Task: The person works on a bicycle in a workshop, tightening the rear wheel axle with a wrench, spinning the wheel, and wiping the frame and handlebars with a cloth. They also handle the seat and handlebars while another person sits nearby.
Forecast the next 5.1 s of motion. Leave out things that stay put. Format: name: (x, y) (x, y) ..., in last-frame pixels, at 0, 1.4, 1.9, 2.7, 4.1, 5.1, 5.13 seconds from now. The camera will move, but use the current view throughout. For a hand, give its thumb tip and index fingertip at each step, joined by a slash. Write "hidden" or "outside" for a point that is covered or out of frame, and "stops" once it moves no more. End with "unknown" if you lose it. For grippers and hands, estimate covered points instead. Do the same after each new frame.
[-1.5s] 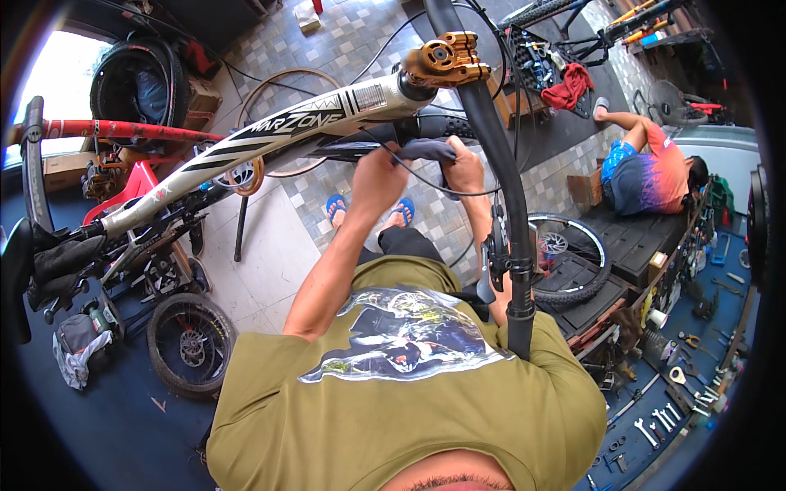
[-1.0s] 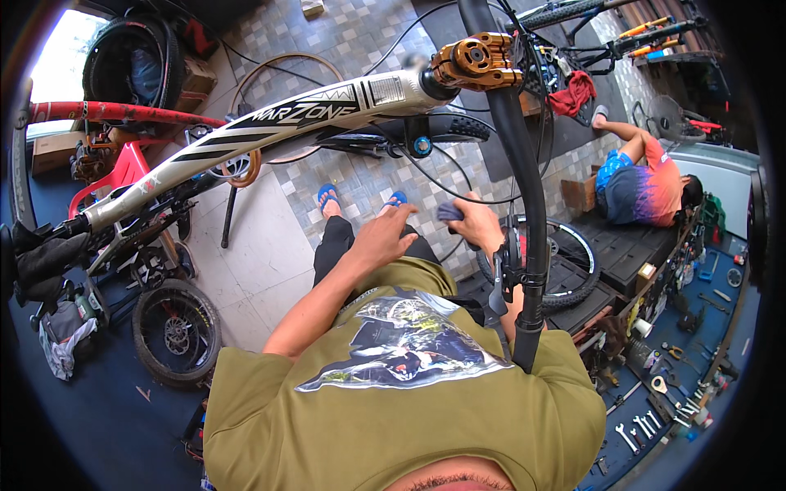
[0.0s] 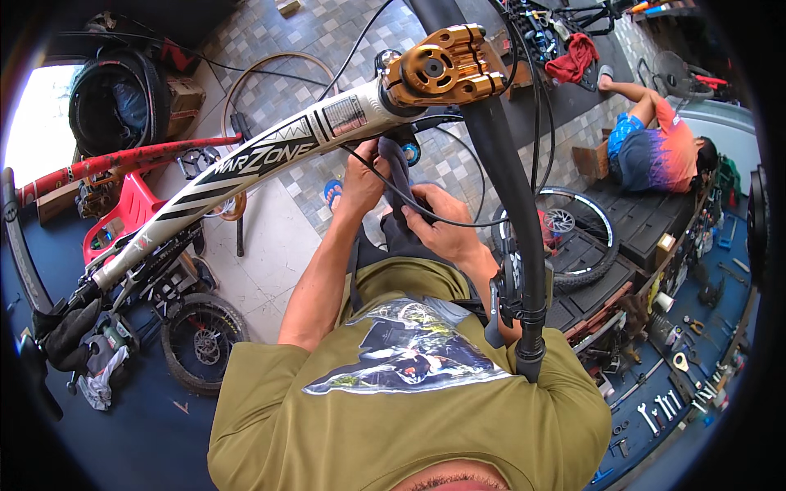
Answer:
gray-purple cloth: (397, 176) (405, 192) (382, 173) (423, 191) (430, 465) outside outside
left hand: (386, 154)/(394, 133) (381, 195)/(370, 189) (377, 195)/(373, 194) (393, 219)/(389, 207) (407, 392)/(404, 383) (417, 448)/(426, 444) (416, 456)/(428, 454)
right hand: (408, 209)/(411, 190) (424, 204)/(433, 179) (382, 169)/(405, 128) (462, 212)/(460, 201) (415, 472)/(425, 475) outside outside

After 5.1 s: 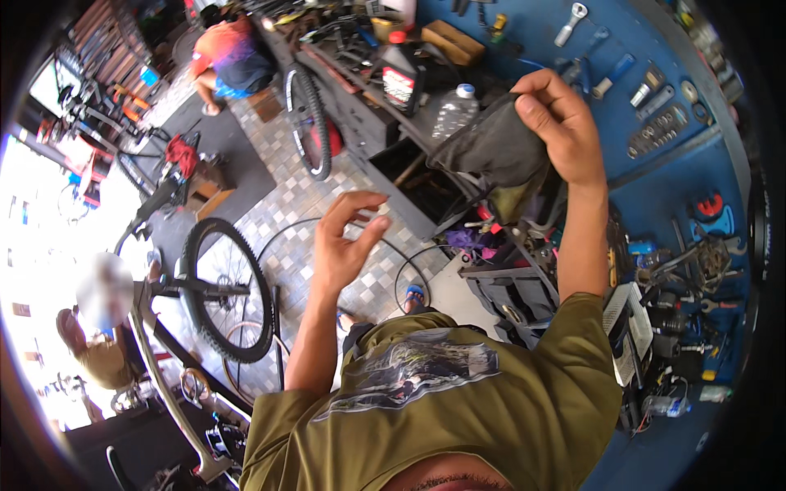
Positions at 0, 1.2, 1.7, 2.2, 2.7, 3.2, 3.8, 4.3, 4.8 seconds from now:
dark olive cloth: (497, 145) (186, 284) (173, 266) (163, 277) (163, 275) (168, 278) (168, 271) (167, 273) (172, 267)
left hand: (384, 219)/(379, 202) (204, 282)/(194, 276) (193, 282)/(184, 282) (179, 287)/(176, 292) (185, 292)/(176, 292) (195, 290)/(186, 292) (181, 290)/(179, 289) (185, 290)/(187, 292) (181, 286)/(184, 284)
right hand: (519, 101)/(515, 94) (188, 277)/(187, 270) (188, 261)/(180, 261) (179, 271)/(171, 270) (181, 269)/(169, 272) (180, 270)/(169, 281) (186, 266)/(186, 264) (182, 273)/(178, 270) (192, 263)/(192, 260)

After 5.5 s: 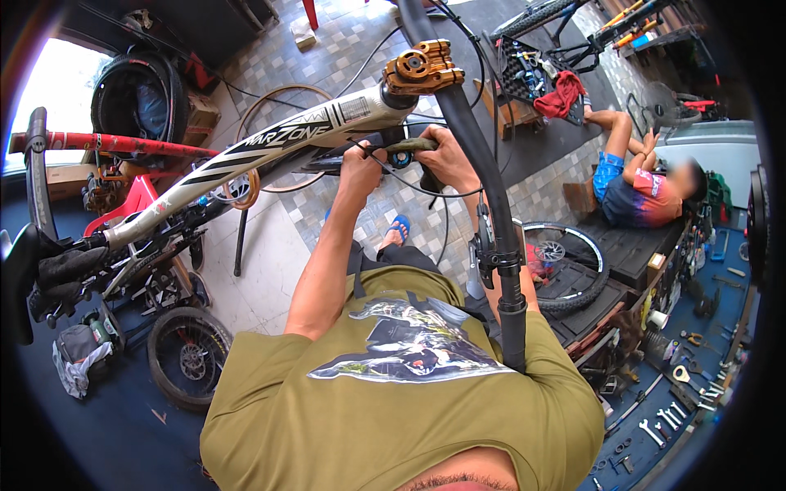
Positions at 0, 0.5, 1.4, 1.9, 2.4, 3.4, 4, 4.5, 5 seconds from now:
dark olive cloth: (413, 146) (414, 150) (423, 151) (485, 189) (477, 201) (432, 378) outside hidden hidden
left hand: (383, 155)/(385, 158) (386, 150)/(381, 153) (395, 146)/(390, 141) (397, 217)/(383, 211) (376, 230)/(366, 229) (332, 267)/(332, 255) (364, 325)/(362, 317) (330, 363)/(342, 344) (158, 303)/(147, 289)
right hand: (416, 151)/(423, 147) (418, 155)/(422, 151) (422, 155)/(426, 151) (487, 191)/(493, 186) (487, 210)/(491, 201) (430, 379)/(442, 379) outside (444, 462)/(456, 458) (220, 385)/(240, 353)

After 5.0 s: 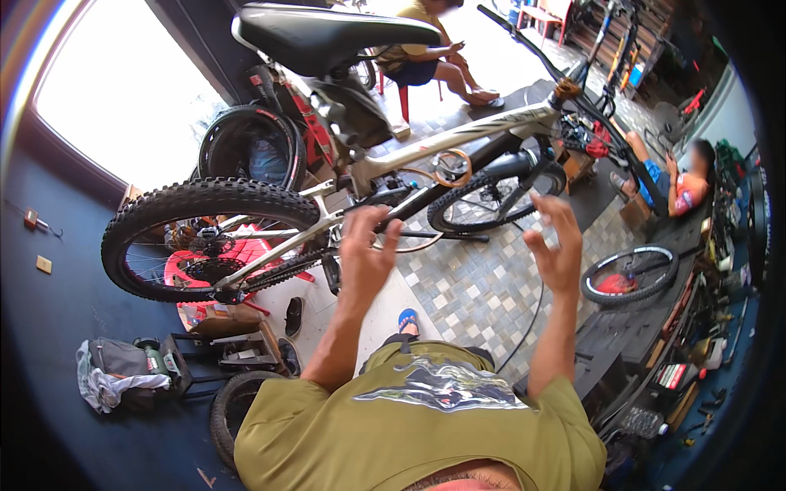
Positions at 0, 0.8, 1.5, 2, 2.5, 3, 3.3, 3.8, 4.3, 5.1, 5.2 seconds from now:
white WarZone mountain bike: (411, 172) (416, 172) (404, 172) (398, 177) (401, 171) (408, 165) (402, 171) (401, 178) (394, 174) stops
repair stand clamp crank handle: (348, 153) (328, 151) (308, 149) (303, 169) (340, 146) (345, 139) (322, 147) (312, 150) (314, 120) (349, 101) (349, 101)
left hand: (399, 224)/(385, 212) (326, 129)/(302, 117) (306, 123)/(303, 135) (304, 142)/(304, 153) (344, 155)/(330, 155) (357, 133)/(338, 147) (344, 122)/(320, 140) (298, 136)/(300, 155) (398, 136)/(365, 105) (223, 226)/(193, 252) (223, 292)/(199, 301)
right hand: (525, 232)/(538, 198) (481, 21)/(453, 49) (465, 8)/(445, 38) (446, 0)/(437, 34) (449, 5)/(447, 39) (461, 1)/(453, 33) (456, 2)/(453, 36) (446, 2)/(445, 37) (442, 1)/(442, 33) stops

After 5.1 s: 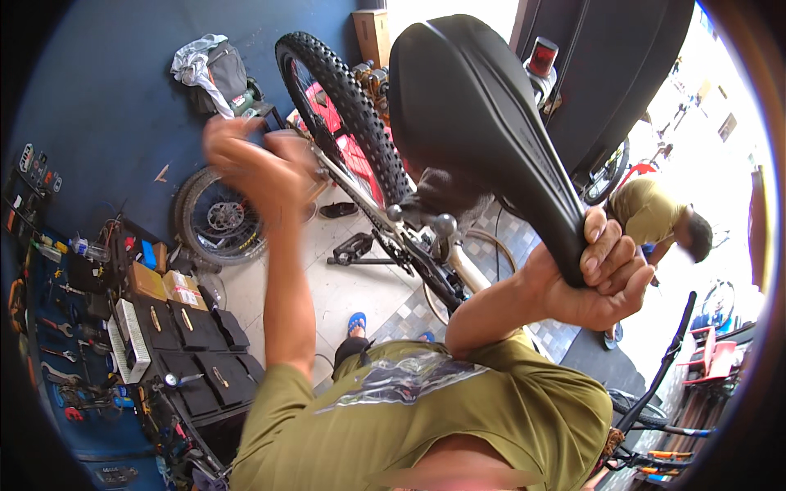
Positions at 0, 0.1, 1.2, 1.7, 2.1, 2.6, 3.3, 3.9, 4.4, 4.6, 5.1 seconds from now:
white WarZone mountain bike: (467, 280) (463, 276) (457, 285) (460, 290) (458, 288) (460, 295) (453, 287) (474, 306) (429, 341) (351, 338) (280, 341)
left hand: (306, 144)/(269, 133) (270, 164)/(252, 149) (347, 237)/(334, 199) (327, 221)/(305, 185) (396, 236)/(356, 195) (349, 216)/(350, 198) (288, 196)/(274, 163) (393, 263)/(377, 269) (369, 306)/(376, 205) (322, 341)/(336, 136) (284, 316)/(268, 200)
right hand: (655, 273)/(610, 290) (651, 274)/(606, 288) (639, 269)/(594, 288) (640, 265)/(597, 286) (646, 270)/(601, 284) (656, 287)/(601, 294) (666, 298)/(611, 300) (670, 344)/(623, 340) (629, 434)/(592, 424) (595, 452)/(565, 440) (468, 450)/(445, 436)

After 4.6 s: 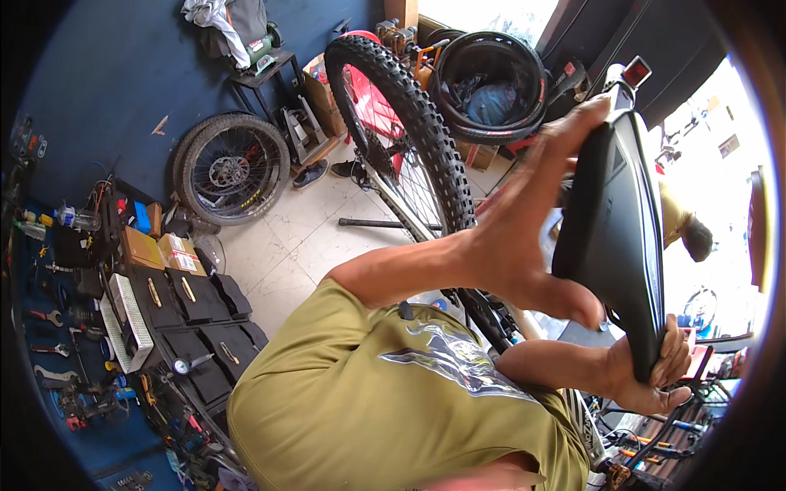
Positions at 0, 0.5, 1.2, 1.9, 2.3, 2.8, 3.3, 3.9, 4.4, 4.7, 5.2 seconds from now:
white WarZone mountain bike: (516, 322) (388, 330) (321, 253) (346, 300) (377, 319) (377, 340) (382, 350) (374, 350) (379, 373) (394, 381) (394, 386)
left hand: (581, 331)/(579, 107) (469, 308)/(470, 153) (297, 196)/(317, 184) (289, 167)/(301, 160) (326, 173)/(341, 158) (513, 287)/(559, 310) (541, 309)/(553, 325) (506, 290)/(537, 318) (492, 282)/(513, 303) (520, 308)/(531, 318) (511, 301)/(527, 311)
right hand: (683, 392)/(659, 389) (603, 408)/(573, 403) (414, 270)/(391, 286) (380, 464)/outside (360, 487)/outside outside (333, 488)/outside outside outside outside outside

